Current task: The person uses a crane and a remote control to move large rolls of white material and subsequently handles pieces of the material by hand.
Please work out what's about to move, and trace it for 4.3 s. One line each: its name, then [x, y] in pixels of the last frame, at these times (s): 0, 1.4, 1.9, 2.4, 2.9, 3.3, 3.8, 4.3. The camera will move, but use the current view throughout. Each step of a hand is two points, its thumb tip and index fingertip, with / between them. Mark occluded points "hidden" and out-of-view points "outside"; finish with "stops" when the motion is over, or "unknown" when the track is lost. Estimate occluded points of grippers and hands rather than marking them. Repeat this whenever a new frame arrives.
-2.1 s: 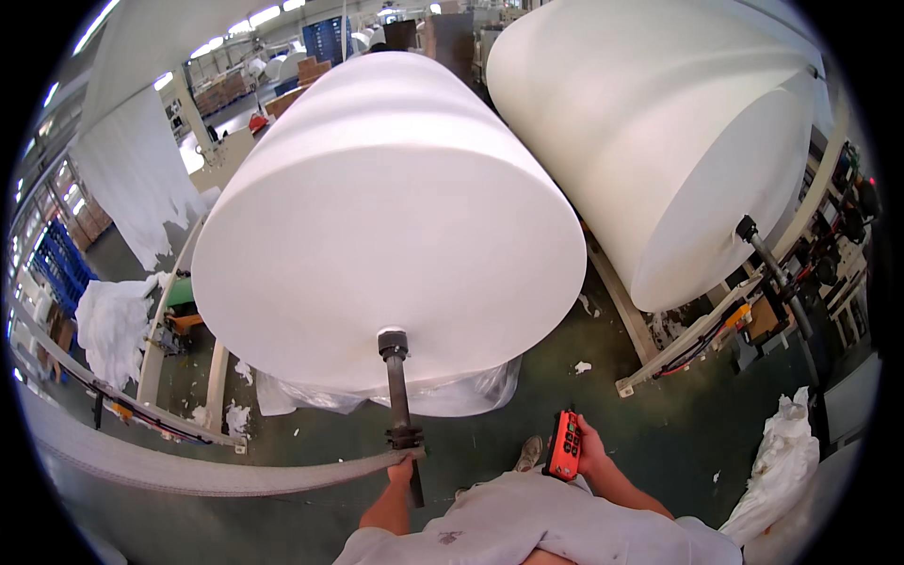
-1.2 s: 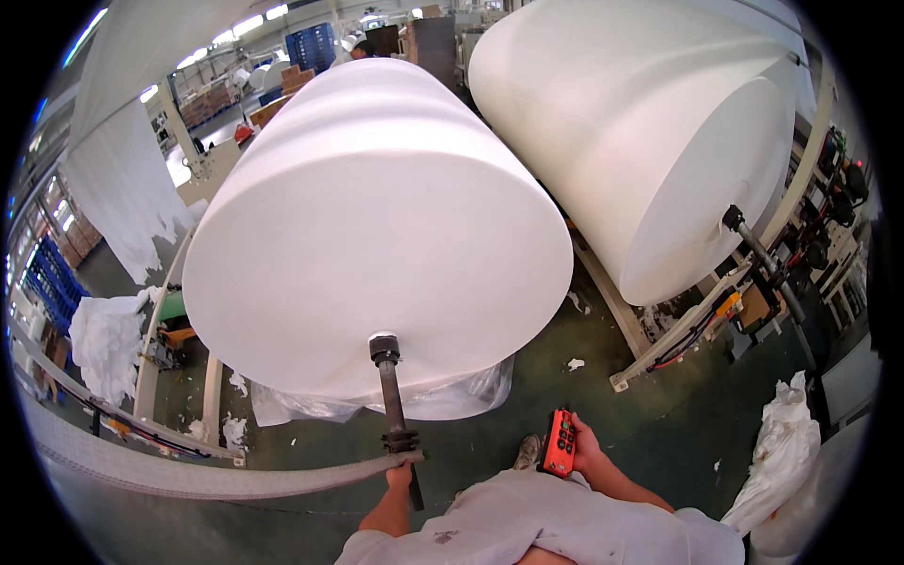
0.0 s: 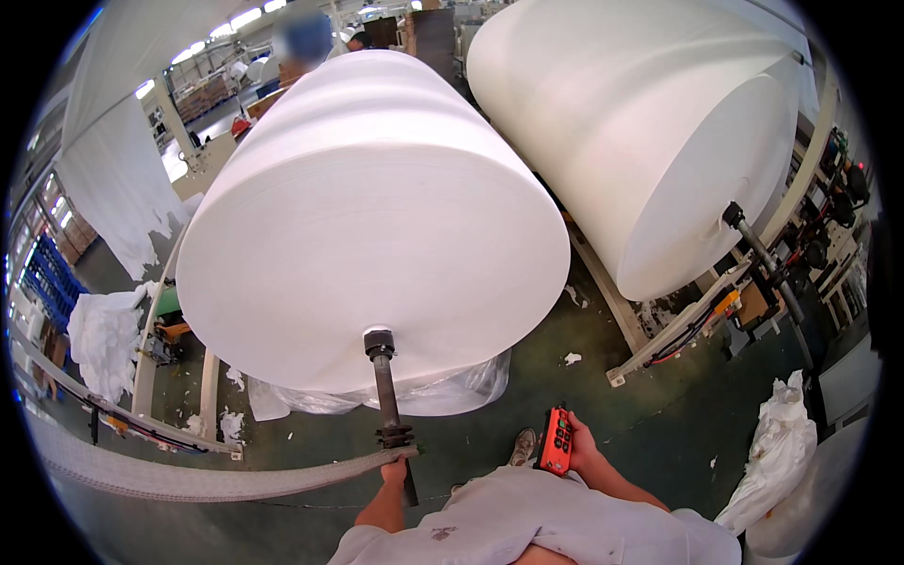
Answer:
red crane remote control: [555, 441] [558, 443] [557, 443] [559, 445] [558, 440] [561, 433] [557, 416] [561, 422]
large white roll on a steel shaft: [374, 240] [375, 241] [371, 241] [373, 240] [365, 244] [356, 253] [391, 291] [433, 297]
grey lifting strap with green loop: [226, 484] [225, 471] [217, 465] [212, 446] [200, 452] [199, 473] [209, 478] [216, 477]
left hand: [404, 454]/[395, 453] [407, 453]/[399, 453] [405, 451]/[395, 453] [408, 456]/[391, 455] [401, 481]/[384, 482] [369, 501]/[354, 502] [371, 519]/[352, 520] [369, 528]/[347, 530]
right hand: [573, 411]/[556, 418] [575, 412]/[557, 420] [574, 412]/[555, 420] [575, 413]/[557, 423] [573, 410]/[555, 420] [570, 401]/[555, 411] [556, 383]/[544, 396] [554, 388]/[544, 404]

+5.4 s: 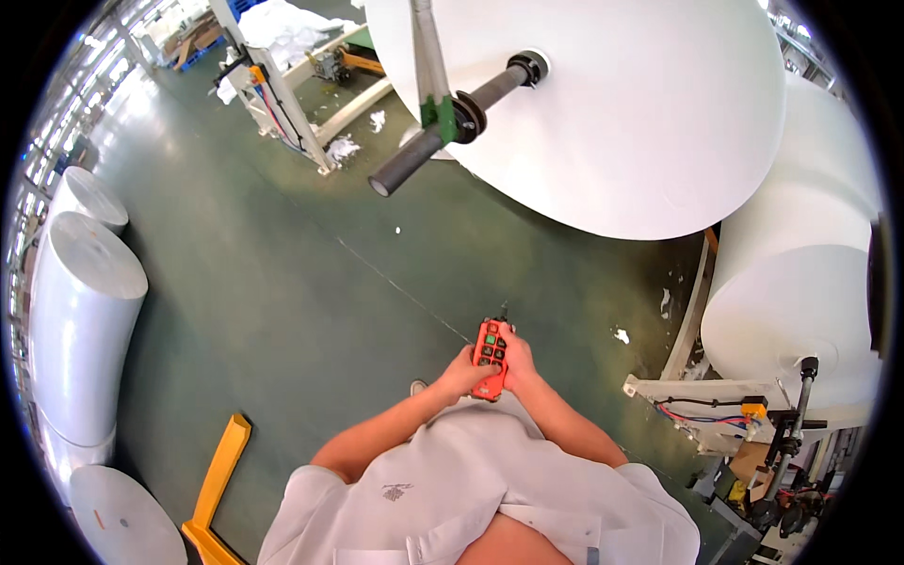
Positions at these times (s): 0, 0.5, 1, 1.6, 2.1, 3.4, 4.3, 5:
red crane remote control: [490, 360] [467, 374] [478, 384] [390, 405] [325, 411] [190, 233] [198, 178] [190, 175]
clear plastic strip: hidden hidden [451, 182] [451, 182] [451, 182] [451, 182] [364, 184] [326, 182]
left hand: [499, 366]/[488, 352] [477, 378]/[469, 370] [488, 384]/[477, 380] [397, 406]/[395, 400] [326, 410]/[326, 405] [190, 231]/[192, 232] [199, 179]/[202, 180] [186, 177]/[195, 174]
right hand: [506, 321]/[491, 326] [478, 336]/[466, 348] [479, 348]/[468, 362] [380, 374]/[376, 389] [312, 382]/[319, 395] [336, 163]/[338, 166] [318, 169]/[331, 168] [218, 193]/[220, 200]

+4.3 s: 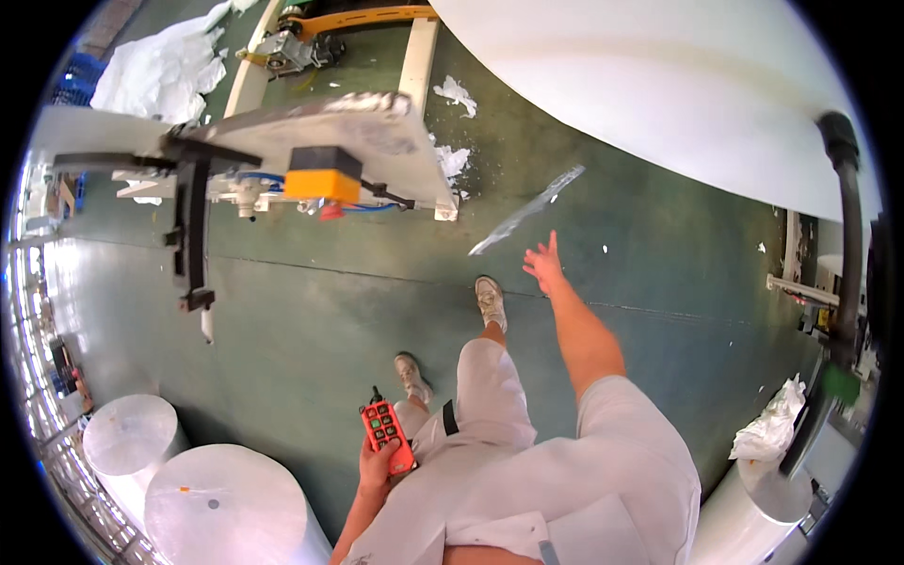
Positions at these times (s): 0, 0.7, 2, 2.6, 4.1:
red crane remote control: [387, 436] [374, 452] [409, 496] stops
clear plastic strip: [530, 209] [512, 227] stops
left hand: [397, 441]/[390, 429] [380, 466]/[376, 440] [412, 510]/[416, 494] stops
right hand: [529, 255]/[540, 239] [462, 430]/[459, 426] [424, 491]/[416, 476] stops

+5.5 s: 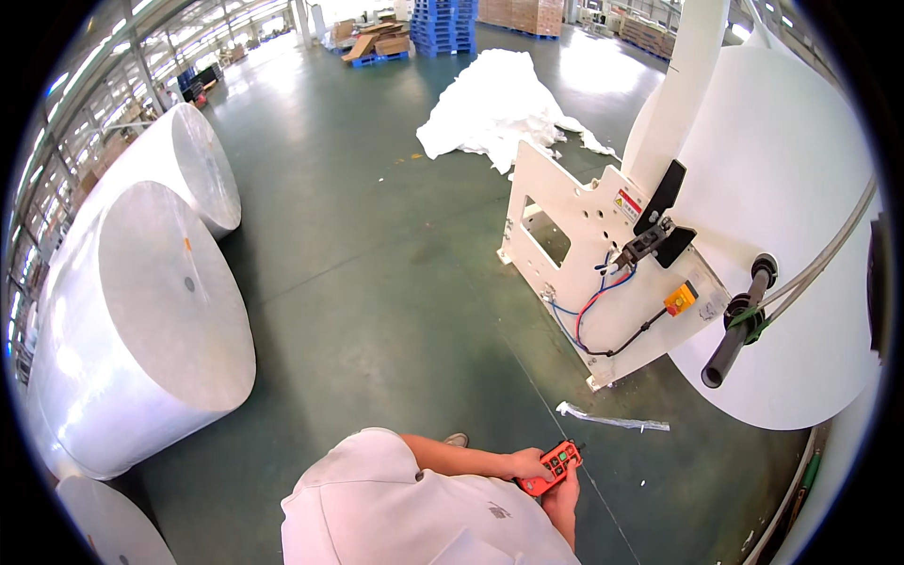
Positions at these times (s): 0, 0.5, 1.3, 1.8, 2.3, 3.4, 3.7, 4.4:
red crane remote control: [551, 468] [550, 470] [542, 469] [542, 469] [541, 463] [569, 424] [621, 412] [639, 392]
grey lifting strap with green loop: [819, 261] [819, 261] [819, 261] [819, 261] [819, 261] [819, 261] [819, 261] [686, 155]
left hand: [552, 478]/[549, 470] [553, 480]/[550, 473] [542, 479]/[543, 470] [543, 478]/[544, 470] [541, 475]/[543, 468] [611, 339]/[610, 331] [666, 179]/[659, 153] [677, 162]/[668, 149]
right hand: [575, 462]/[559, 455] [576, 463]/[561, 456] [567, 463]/[551, 461] [566, 463]/[552, 461] [565, 459]/[550, 457] [590, 417]/[576, 412] [642, 402]/[628, 397] [658, 396]/[649, 386]

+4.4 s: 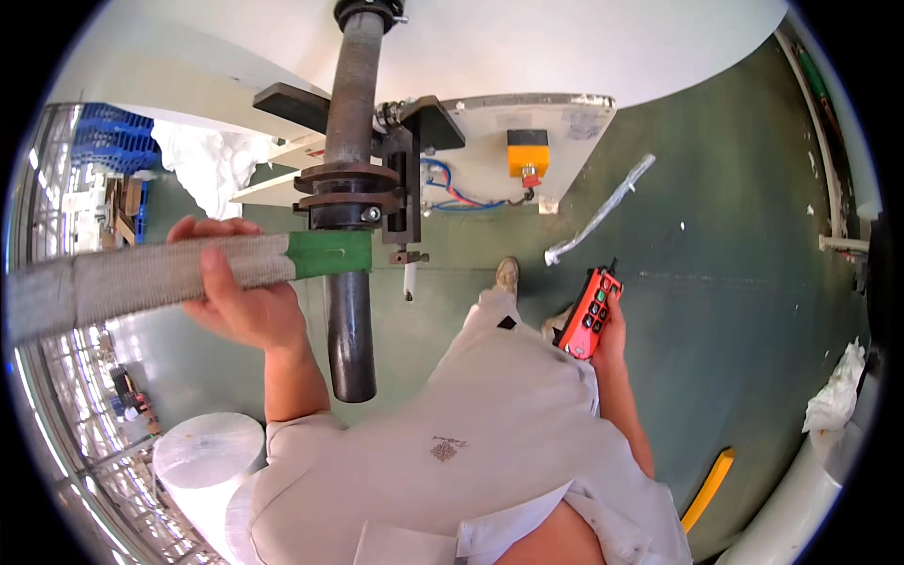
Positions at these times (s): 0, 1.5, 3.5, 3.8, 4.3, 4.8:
red crane remote control: [588, 314] [554, 257] [664, 331] [668, 264] [668, 247] [637, 260]
grey lifting strap with green loop: [177, 275] [179, 320] hidden outside outside [307, 60]
left hand: [208, 245]/[190, 215] [216, 229]/[201, 242] unknown
right hand: [614, 293]/[593, 291] [572, 248]/[551, 253] [667, 309]/[654, 305] [663, 243]/[648, 243] [640, 220]/[622, 218] [615, 216]/[594, 214]

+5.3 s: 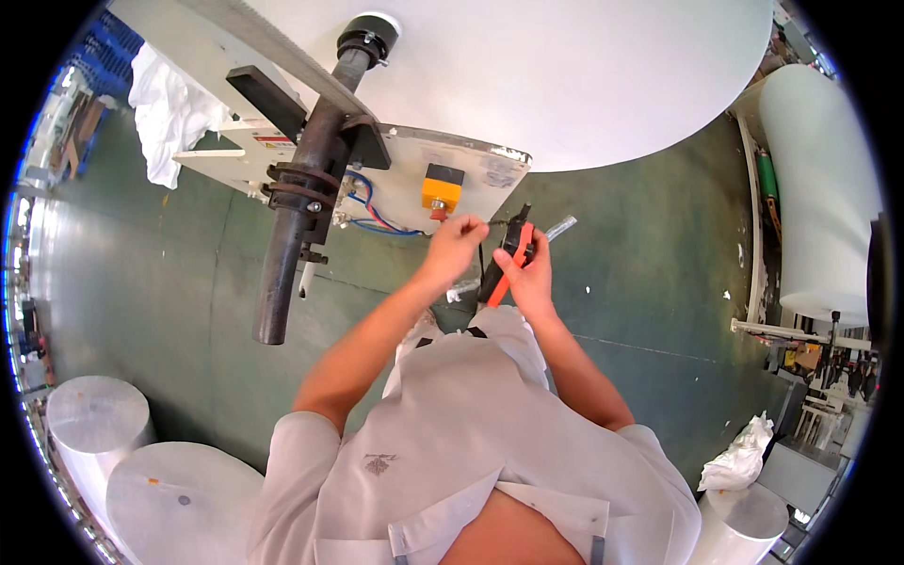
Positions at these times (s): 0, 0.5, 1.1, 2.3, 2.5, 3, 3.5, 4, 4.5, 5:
red crane remote control: [508, 261] [508, 190] [440, 252] hidden hidden hidden hidden hidden hidden hidden
large white roll on a steel shaft: [516, 64] [516, 64] [516, 64] [516, 64] [516, 64] outside outside outside outside hidden
left hand: [484, 229]/[486, 235] [478, 187]/[474, 186] [343, 354]/[344, 348] [192, 348]/[195, 353] [152, 292]/[153, 298] [148, 161]/[148, 168] [196, 47]/[204, 27] [172, 18]/outside unknown
right hand: [494, 252]/[518, 231] [480, 218]/[509, 194] [415, 288]/[422, 286] [155, 214]/[163, 220] [154, 184]/[158, 194] [160, 57]/[161, 49] [141, 19]/[132, 23] unknown

